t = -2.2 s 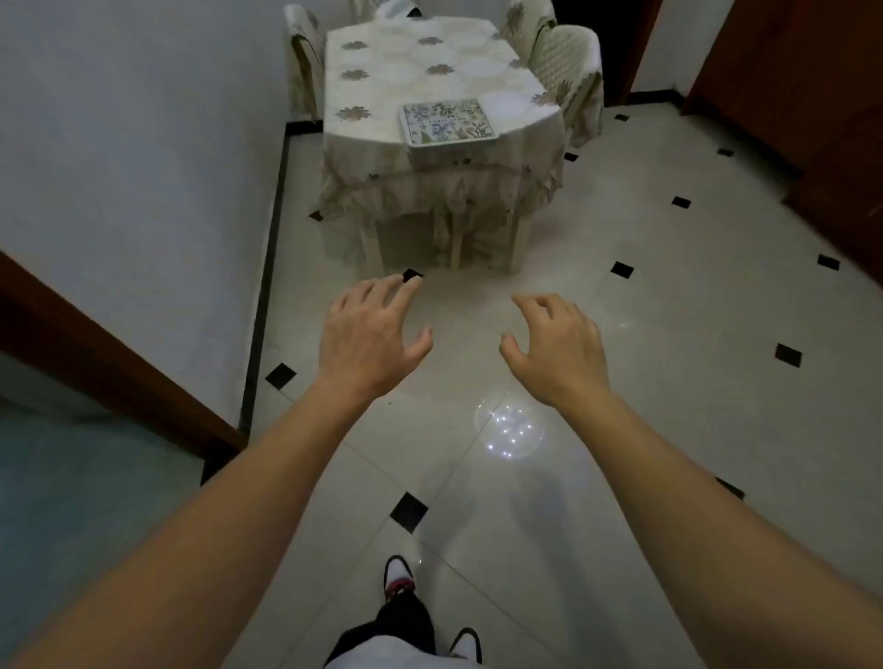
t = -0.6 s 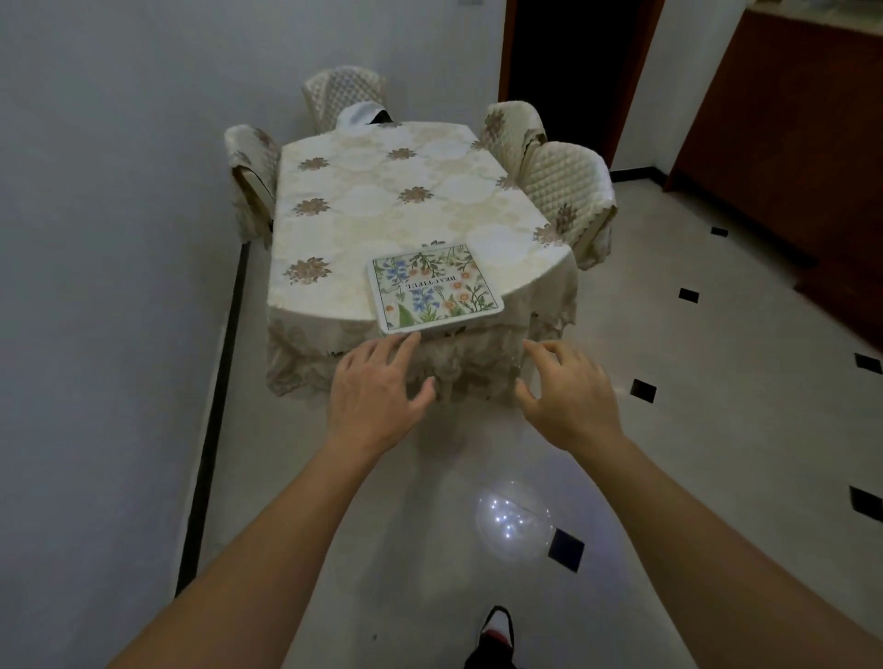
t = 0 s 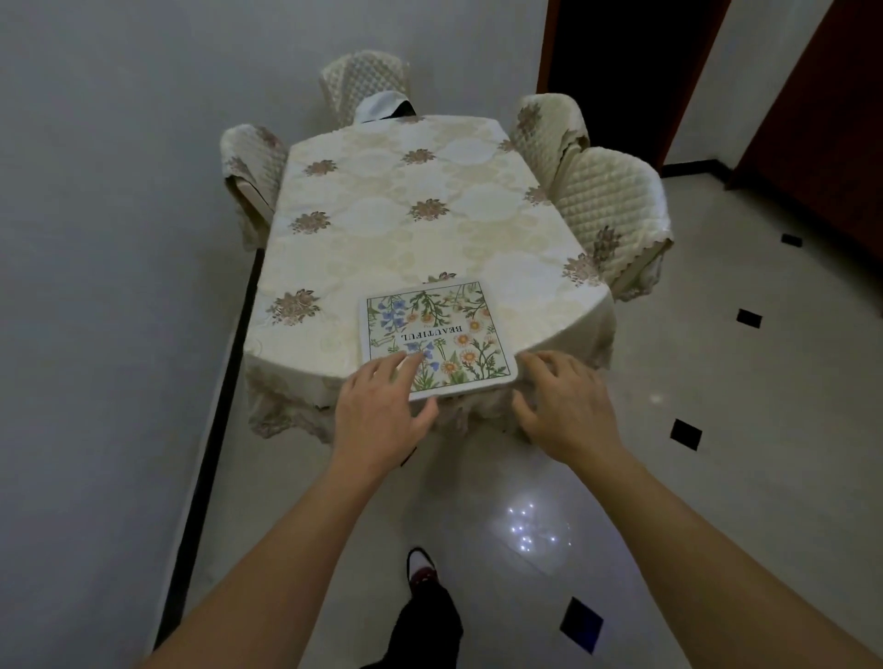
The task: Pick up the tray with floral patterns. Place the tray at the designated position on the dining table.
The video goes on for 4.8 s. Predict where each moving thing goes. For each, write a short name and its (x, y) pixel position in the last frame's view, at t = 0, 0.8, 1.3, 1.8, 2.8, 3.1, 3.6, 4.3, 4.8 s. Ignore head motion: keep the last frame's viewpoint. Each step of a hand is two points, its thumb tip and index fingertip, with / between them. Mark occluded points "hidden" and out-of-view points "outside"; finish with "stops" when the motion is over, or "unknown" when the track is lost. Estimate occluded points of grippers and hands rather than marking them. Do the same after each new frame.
floral tray with blue flowers and orange daisies: (435, 335) (435, 335) (430, 333) (430, 332) (434, 276) (456, 281) (571, 309) (749, 302) (817, 267)
left hand: (432, 395)/(414, 354) (391, 297)/(379, 284) (378, 325)/(364, 327) (374, 327)/(364, 324) (369, 270)/(367, 282) (390, 266)/(390, 277) (511, 265)/(508, 275) (693, 247)/(685, 256) (759, 217)/(755, 225)
right hand: (516, 395)/(524, 358) (471, 287)/(481, 270) (484, 315)/(496, 320) (484, 320)/(494, 319) (495, 253)/(492, 262) (520, 261)/(517, 269) (652, 316)/(646, 325) (851, 326)/(834, 335) outside

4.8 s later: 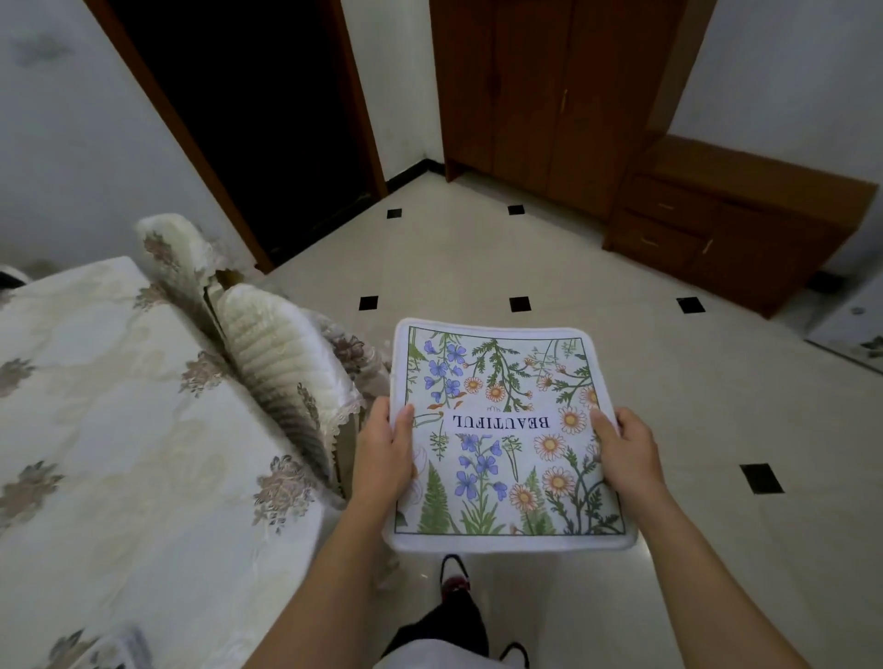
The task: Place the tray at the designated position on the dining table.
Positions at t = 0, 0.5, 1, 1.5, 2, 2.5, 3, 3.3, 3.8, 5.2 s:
floral tray with blue flowers and orange daisies: (502, 426) (477, 313) (431, 250) (369, 210) (287, 240) (192, 322) (144, 422) (154, 463) (187, 480) (177, 499)
left hand: (406, 406)/(406, 421) (404, 295)/(407, 305) (369, 235)/(372, 242) (319, 199)/(325, 207) (250, 225)/(255, 233) (170, 330)/(180, 334) (124, 444)/(133, 446) (152, 480)/(143, 486) (188, 499)/(184, 511) (179, 474)/(141, 504)
right hand: (597, 412)/(591, 424) (545, 287)/(541, 298) (482, 217)/(481, 226) (402, 170)/(402, 178) (302, 187)/(304, 195) (173, 247)/(178, 254) (97, 346)/(107, 349) (96, 392)/(104, 396) (140, 411)/(136, 419) (170, 447)/(123, 461)

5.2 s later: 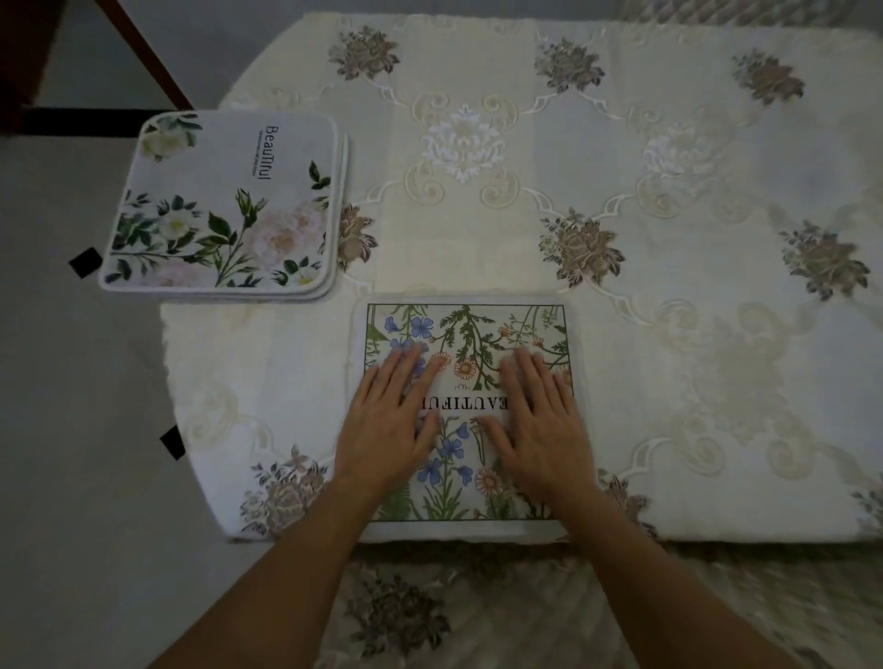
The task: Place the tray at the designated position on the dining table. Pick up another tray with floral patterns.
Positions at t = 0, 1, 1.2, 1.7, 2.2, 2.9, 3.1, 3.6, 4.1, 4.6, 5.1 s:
left hand: (434, 410)/(428, 358) (494, 456)/(471, 362) (510, 461)/(486, 365) (262, 573)/(213, 481) outside outside outside outside outside outside (212, 46)/(260, 47)
right hand: (489, 417)/(516, 360) (578, 454)/(605, 384) (576, 467)/(590, 389) (346, 530)/(345, 452) outside outside outside outside outside outside/(155, 6) (212, 153)/(253, 166)

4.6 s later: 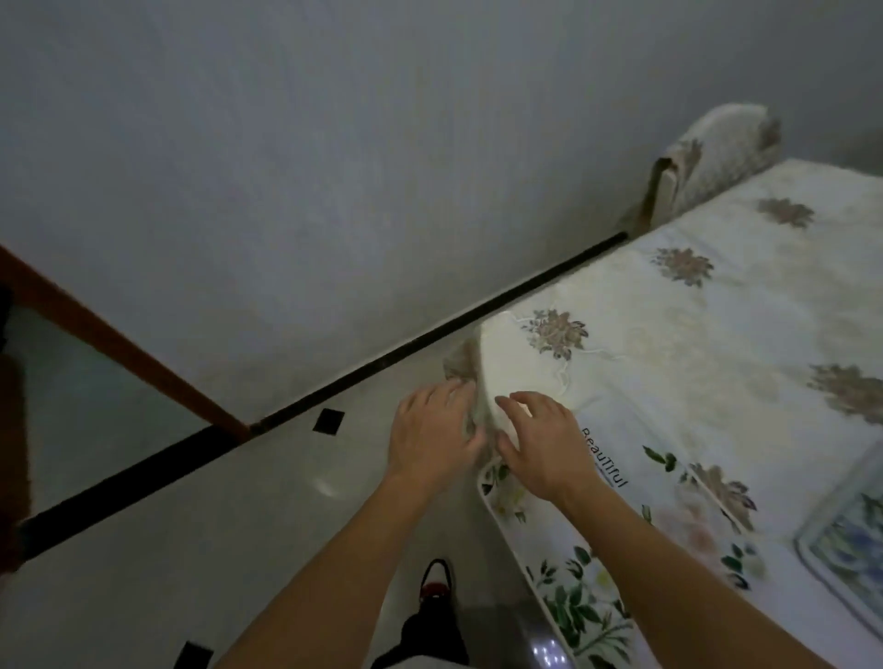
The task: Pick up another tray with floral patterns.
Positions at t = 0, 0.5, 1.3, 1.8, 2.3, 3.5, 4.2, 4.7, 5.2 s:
white floral tray with pale roses and green leaves: (628, 531) (628, 531) (609, 524) (622, 521) (740, 478) outside hidden hidden hidden
left hand: (480, 429)/(465, 395) (596, 421)/(589, 392) (547, 457)/(547, 433) (580, 439)/(572, 440) (662, 375)/(653, 377) outside unknown
right hand: (502, 433)/(506, 411) (684, 516)/(707, 503) (687, 628)/(713, 635) (721, 605)/(725, 604) outside outside unknown

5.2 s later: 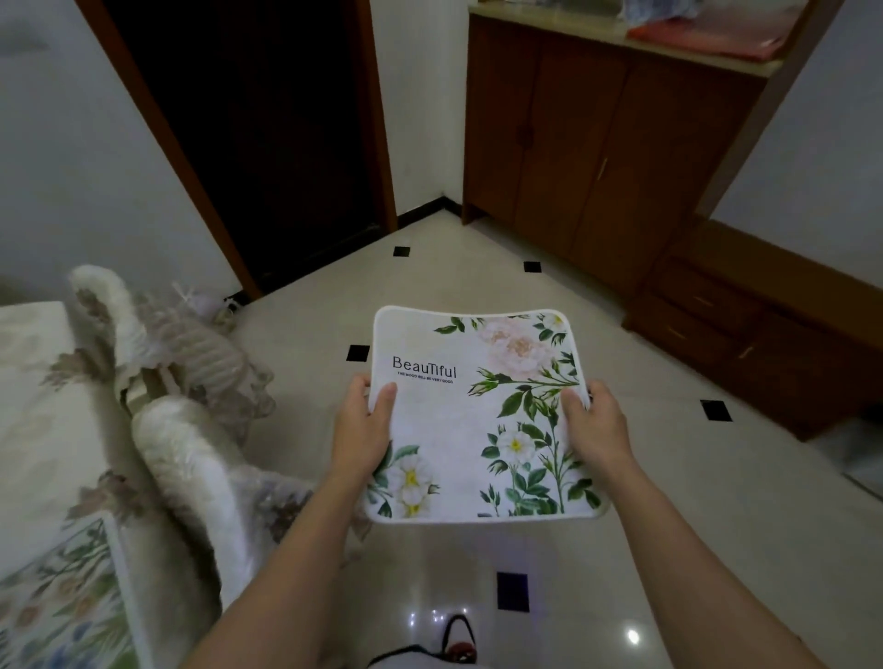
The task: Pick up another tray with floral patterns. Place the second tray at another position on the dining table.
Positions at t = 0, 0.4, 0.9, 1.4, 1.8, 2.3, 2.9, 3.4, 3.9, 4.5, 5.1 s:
white floral tray with pale roses and green leaves: (481, 411) (438, 322) (387, 231) (314, 216) (226, 207) (71, 221) outside outside outside outside outside
left hand: (391, 389)/(388, 391) (366, 305)/(360, 315) (326, 230)/(325, 234) (258, 222)/(258, 222) (166, 219)/(166, 227) (1, 250)/(5, 257) outside outside outside outside outside
right hand: (570, 390)/(567, 392) (506, 303)/(504, 309) (434, 214)/(434, 221) (351, 198)/(352, 205) (264, 184)/(267, 192) (105, 186)/(109, 194) outside outside outside outside outside

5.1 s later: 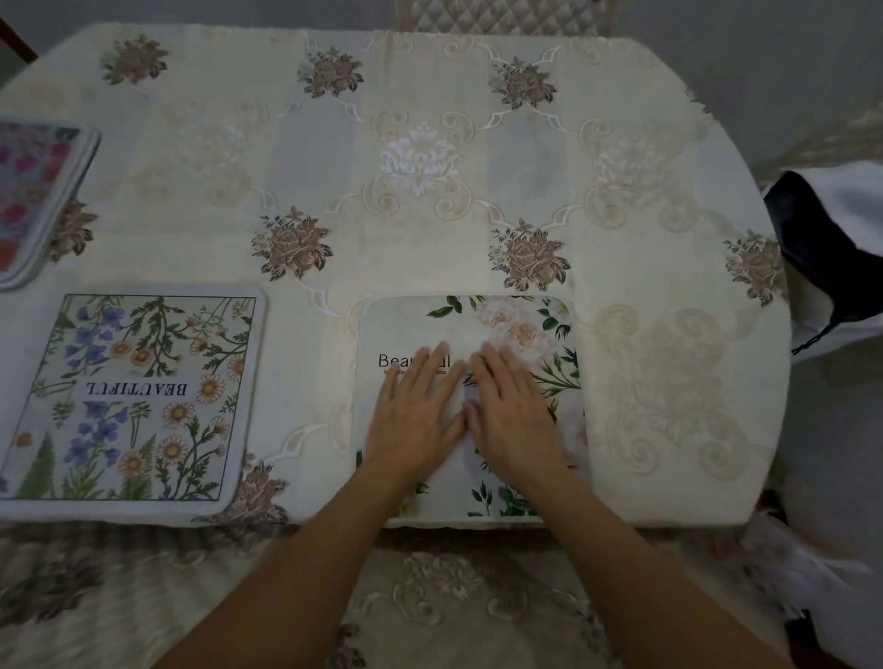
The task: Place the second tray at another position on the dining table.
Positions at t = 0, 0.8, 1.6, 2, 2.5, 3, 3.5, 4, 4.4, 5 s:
left hand: (467, 406)/(456, 357) (425, 406)/(410, 356) (489, 388)/(461, 291) (396, 418)/(354, 326) outside outside unknown
right hand: (472, 400)/(482, 359) (531, 407)/(547, 359) (575, 377)/(597, 297) (487, 401)/(505, 325) (107, 629)/(83, 538) outside outside outside outside outside

